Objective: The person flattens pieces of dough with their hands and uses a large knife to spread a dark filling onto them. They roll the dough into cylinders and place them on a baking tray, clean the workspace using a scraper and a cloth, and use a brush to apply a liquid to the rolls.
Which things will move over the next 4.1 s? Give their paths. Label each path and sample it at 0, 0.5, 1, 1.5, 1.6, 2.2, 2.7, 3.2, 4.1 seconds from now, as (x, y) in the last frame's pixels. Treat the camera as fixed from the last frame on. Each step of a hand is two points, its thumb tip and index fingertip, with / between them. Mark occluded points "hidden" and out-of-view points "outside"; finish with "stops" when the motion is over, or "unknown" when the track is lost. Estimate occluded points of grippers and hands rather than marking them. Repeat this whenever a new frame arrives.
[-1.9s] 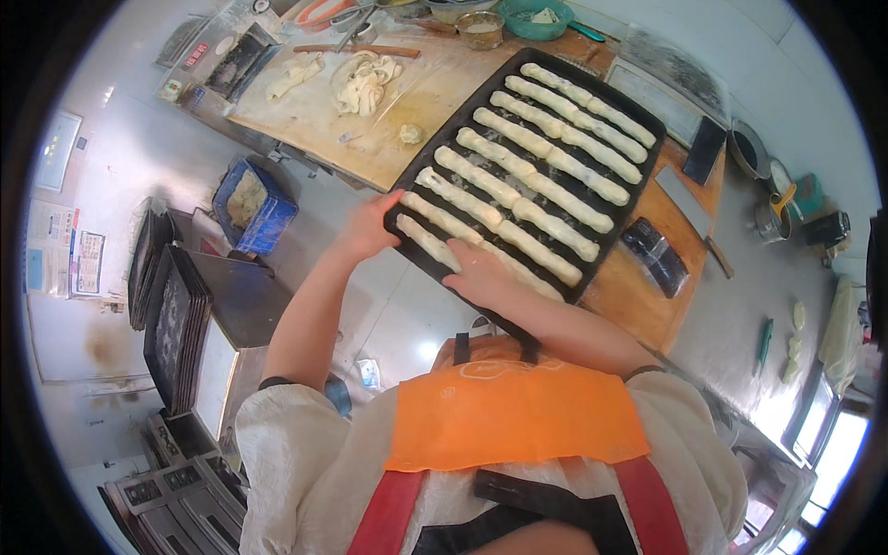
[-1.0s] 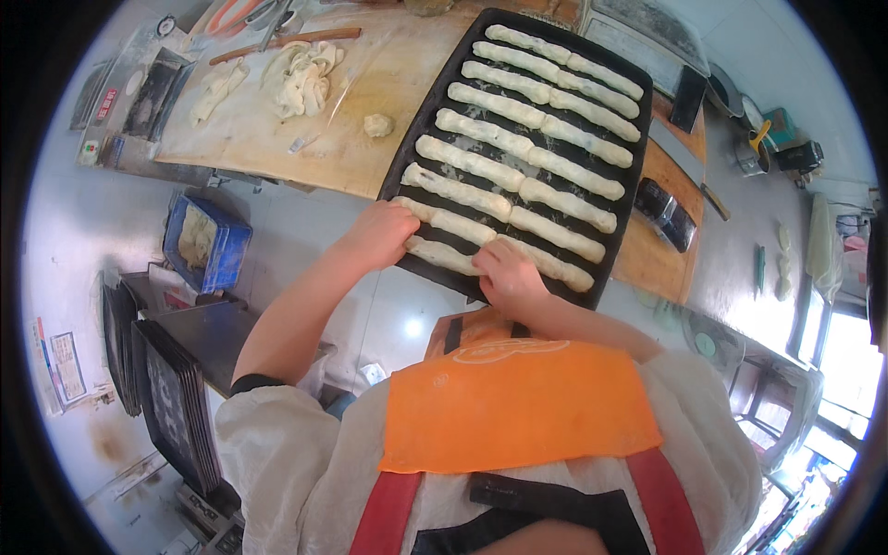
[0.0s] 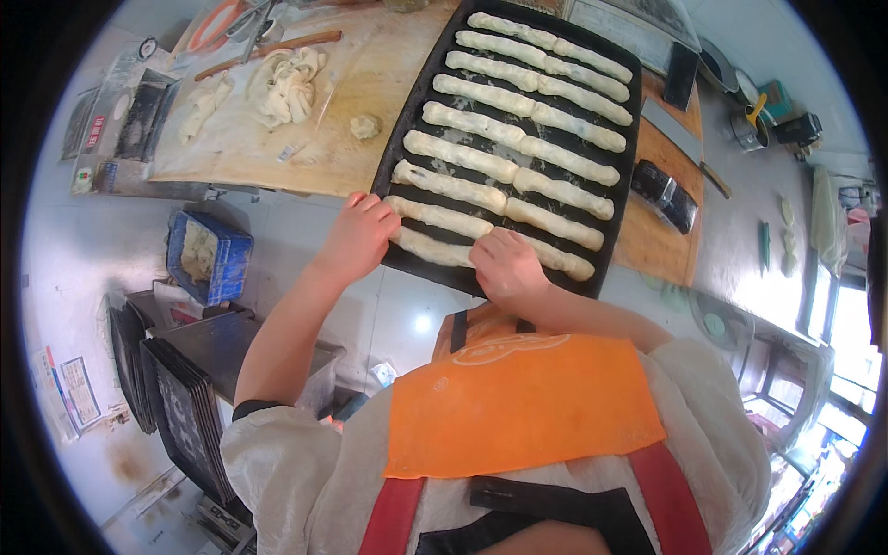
pale dough piece: (787, 211) (787, 211) (787, 211) (787, 211) (787, 211) (787, 211) (787, 211) (784, 209) (737, 235)
left hand: (383, 239)/(390, 233) (397, 248)/(401, 236) (386, 243)/(399, 234) (386, 218)/(396, 206) (382, 208)/(393, 196) (445, 263)/(445, 248) (660, 265)/(667, 248) (714, 251)/(717, 239) (718, 252)/(718, 237)
right hand: (485, 273)/(476, 264) (483, 276)/(486, 267) (471, 274)/(468, 264) (452, 246)/(454, 233) (459, 236)/(460, 223) (614, 263)/(615, 255) (769, 265)/(779, 263) (772, 201)/(774, 198) (708, 268)/(715, 233)

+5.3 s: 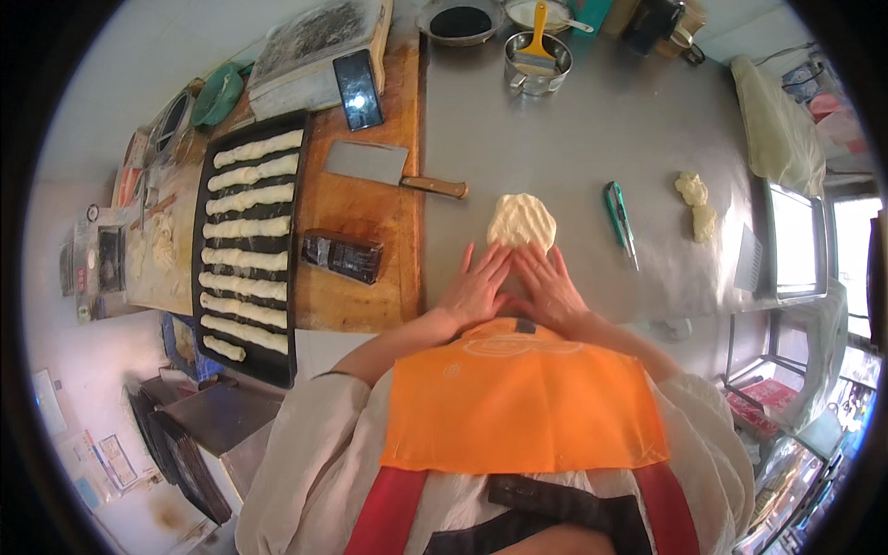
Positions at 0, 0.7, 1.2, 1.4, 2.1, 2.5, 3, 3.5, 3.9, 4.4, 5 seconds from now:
cleaver with wooden handle: (384, 168) (384, 168) (379, 164) (369, 191) (339, 250) (336, 242) (331, 242) (343, 247) (348, 249) (349, 247) (376, 164)
slice of dark filling: hidden hidden hidden hidden (317, 217) (317, 217) (317, 217) (317, 217) (317, 217) (317, 217) (358, 224)
left hand: (510, 300)/(512, 261) (511, 245)/(508, 208) (346, 262)/(325, 249) (347, 260)/(328, 245) (351, 269)/(332, 251) (350, 270)/(331, 252) (351, 271)/(331, 252) (352, 272)/(333, 253) (353, 272)/(334, 254) (345, 267)/(330, 251) (333, 224)/(324, 216)
right hand: (515, 308)/(518, 260) (515, 257)/(523, 218) (437, 198)/(416, 166) (423, 222)/(419, 200) (404, 291)/(426, 276) (396, 285)/(420, 268) (386, 283)/(411, 268) (396, 286)/(423, 272) (405, 284)/(427, 270) (399, 280)/(416, 261) (428, 214)/(419, 189)

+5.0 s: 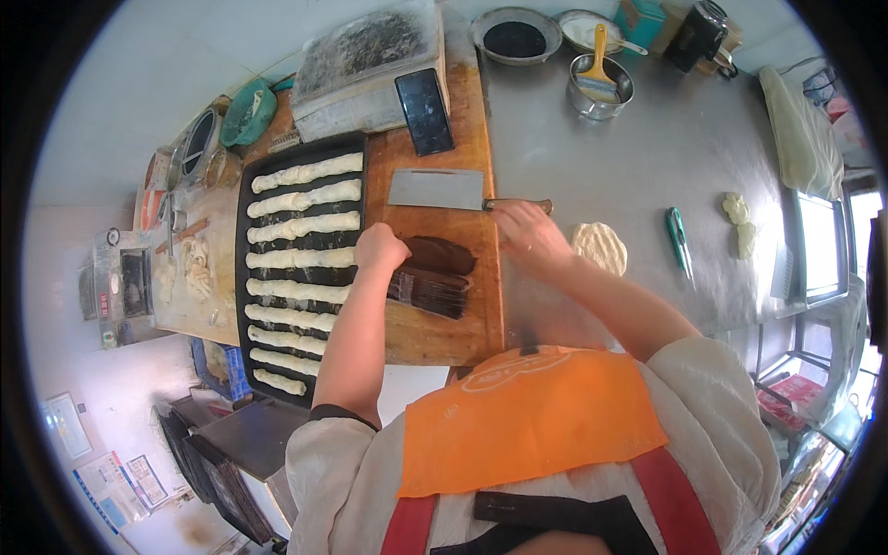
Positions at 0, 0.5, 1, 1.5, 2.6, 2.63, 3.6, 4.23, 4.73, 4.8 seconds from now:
cleaver with wooden handle: (455, 193) (467, 192) (467, 192) (467, 192) (527, 241) (531, 246) (562, 294) (567, 295) (568, 279) (567, 281)
green utility knife: (680, 243) (680, 243) (680, 243) (680, 243) (674, 256) (675, 260) (604, 291) (623, 297) (600, 313) (603, 297)
slice of dark filling: (437, 255) (508, 283) (619, 249) (628, 268) (616, 271) stops
left hand: (399, 251)/(387, 242) (467, 282)/(467, 271) (584, 256)/(577, 230) (609, 266)/(600, 232) (522, 296)/(518, 303) (524, 305)/(520, 311) (528, 351)/(528, 374) (538, 356)/(539, 358) (518, 349)/(515, 331) (516, 351)/(513, 333)
right hand: (507, 243)/(498, 218) (511, 292)/(501, 269) (621, 249)/(614, 228) (623, 274)/(631, 258) (690, 265)/(680, 249) (690, 273)/(682, 257) (626, 303)/(620, 278) (622, 303)/(614, 309) (609, 329)/(588, 307) (613, 320)/(593, 293)

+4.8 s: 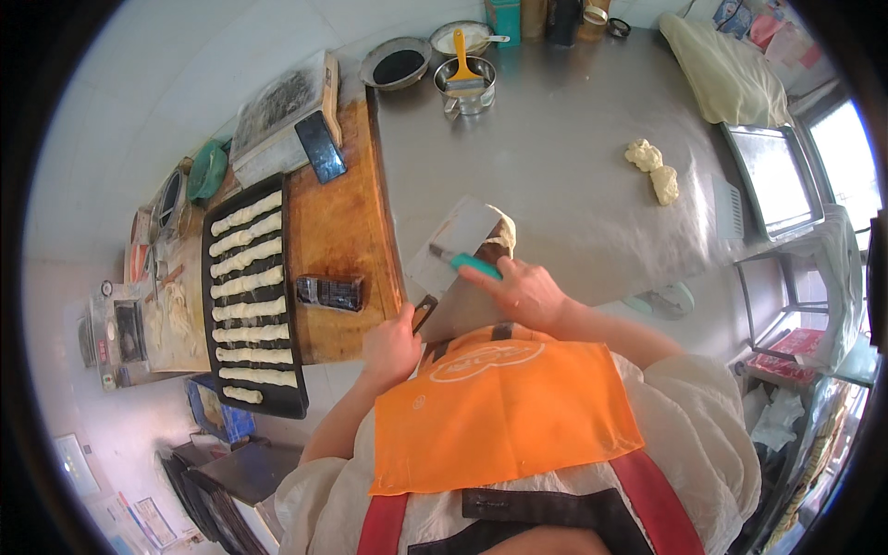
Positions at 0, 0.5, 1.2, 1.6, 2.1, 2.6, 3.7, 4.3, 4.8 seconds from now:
pale dough piece: (499, 239) (499, 239) (499, 239) (499, 239) (484, 237) (469, 236) (486, 225) (497, 233) (495, 245)
cleaver with wooden handle: (447, 261) (441, 271) (351, 239) (349, 226) (360, 228) stops
green utility knife: (472, 265) (482, 253) (536, 247) (610, 170) stops
slice of dark filling: (493, 246) (493, 246) (493, 246) (493, 246) (479, 231) (459, 227) hidden hidden hidden
left hand: (413, 335)/(407, 318) (405, 342)/(400, 328) (364, 289)/(349, 290) (375, 272)/(356, 258) (474, 270)/(466, 265) (479, 291)/(479, 265) (504, 249)/(510, 235) (514, 265)/(515, 249) (513, 256)/(517, 243)
right hand: (506, 291)/(467, 266) (506, 289)/(473, 262) (546, 241)/(537, 228) (560, 242)/(558, 225) (503, 250)/(504, 245) (459, 222)/(460, 199) (478, 218)/(479, 184) (481, 208)/(477, 184) (485, 195)/(467, 177)

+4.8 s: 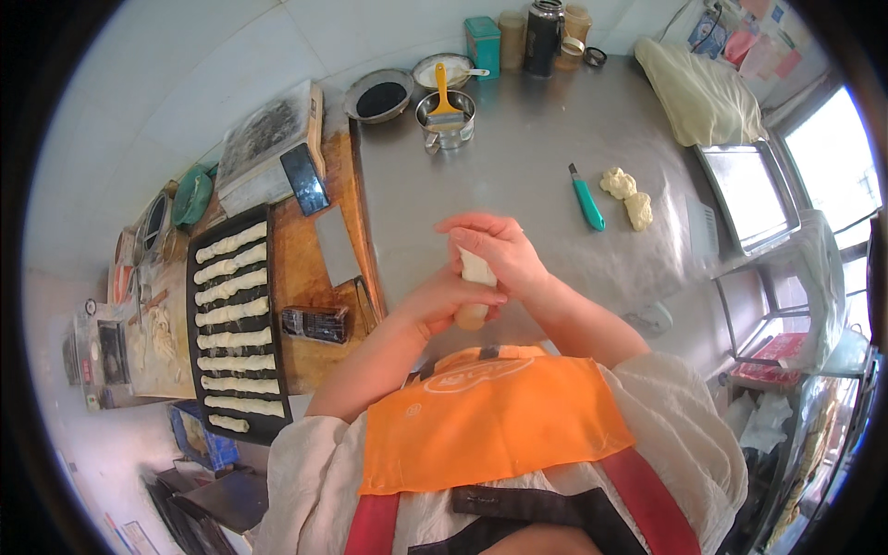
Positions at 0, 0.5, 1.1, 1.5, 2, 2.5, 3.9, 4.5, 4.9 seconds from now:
pale dough piece: (476, 280) (496, 258) (472, 261) (493, 260) (493, 270) (490, 263) (338, 421) (274, 427) (270, 428)
left hand: (494, 289)/(497, 276) (501, 296)/(502, 282) (490, 279)/(487, 264) (494, 300)/(492, 288) (484, 305)/(478, 293) (479, 283)/(469, 257) (318, 427)/(324, 408) (269, 428)/(267, 417) (264, 431)/(264, 420)
right hand: (466, 232)/(448, 215) (482, 241)/(480, 227) (478, 247)/(471, 207) (472, 247)/(467, 231) (502, 225)/(499, 217) (482, 283)/(480, 257) (365, 412)/(361, 397) (302, 432)/(290, 424) (301, 431)/(298, 429)

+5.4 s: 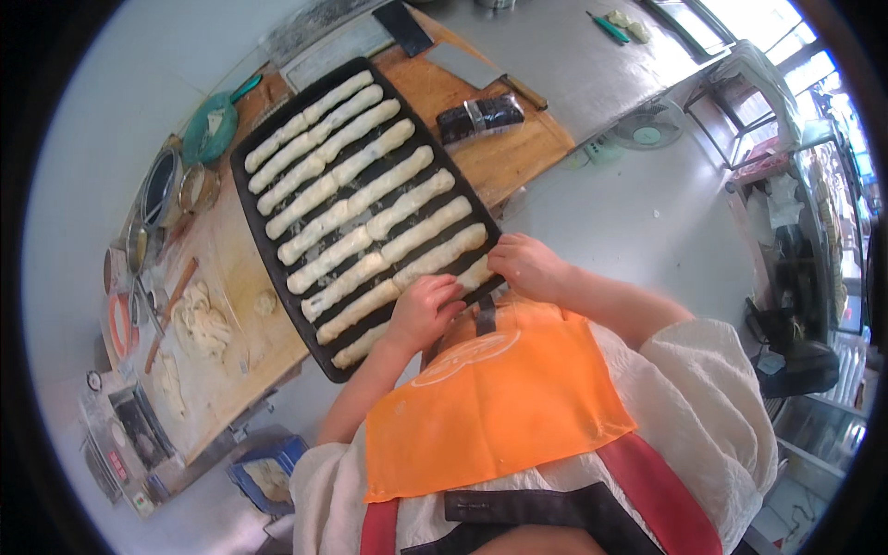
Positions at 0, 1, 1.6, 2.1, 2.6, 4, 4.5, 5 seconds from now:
pale dough piece: (473, 276) hidden hidden hidden hidden (491, 211) stops
green utility knife: (608, 28) (608, 28) (583, 28) outside stops
pair of dough lumps: (629, 25) (629, 25) (629, 25) (629, 32) (609, 32) (577, 103) (534, 84) (530, 70)
white plastic scraper: (681, 44) (681, 44) (681, 44) (670, 49) (635, 48) (586, 47) (567, 67) (525, 17)
left hand: (459, 307)/(459, 288) (624, 89)/(614, 63) (595, 48)/(593, 37) (637, 56)/(625, 38) (602, 54)/(599, 33) (593, 127)/(570, 106) (534, 90)/(514, 76) (533, 74)/(504, 60)
right hand: (504, 268)/(496, 267) (659, 203)/(658, 193) (682, 133)/(680, 130) (662, 58)/(677, 55) (632, 64)/(639, 57) (579, 56)/(584, 65) (544, 70)/(543, 74) (524, 30)/(520, 26)

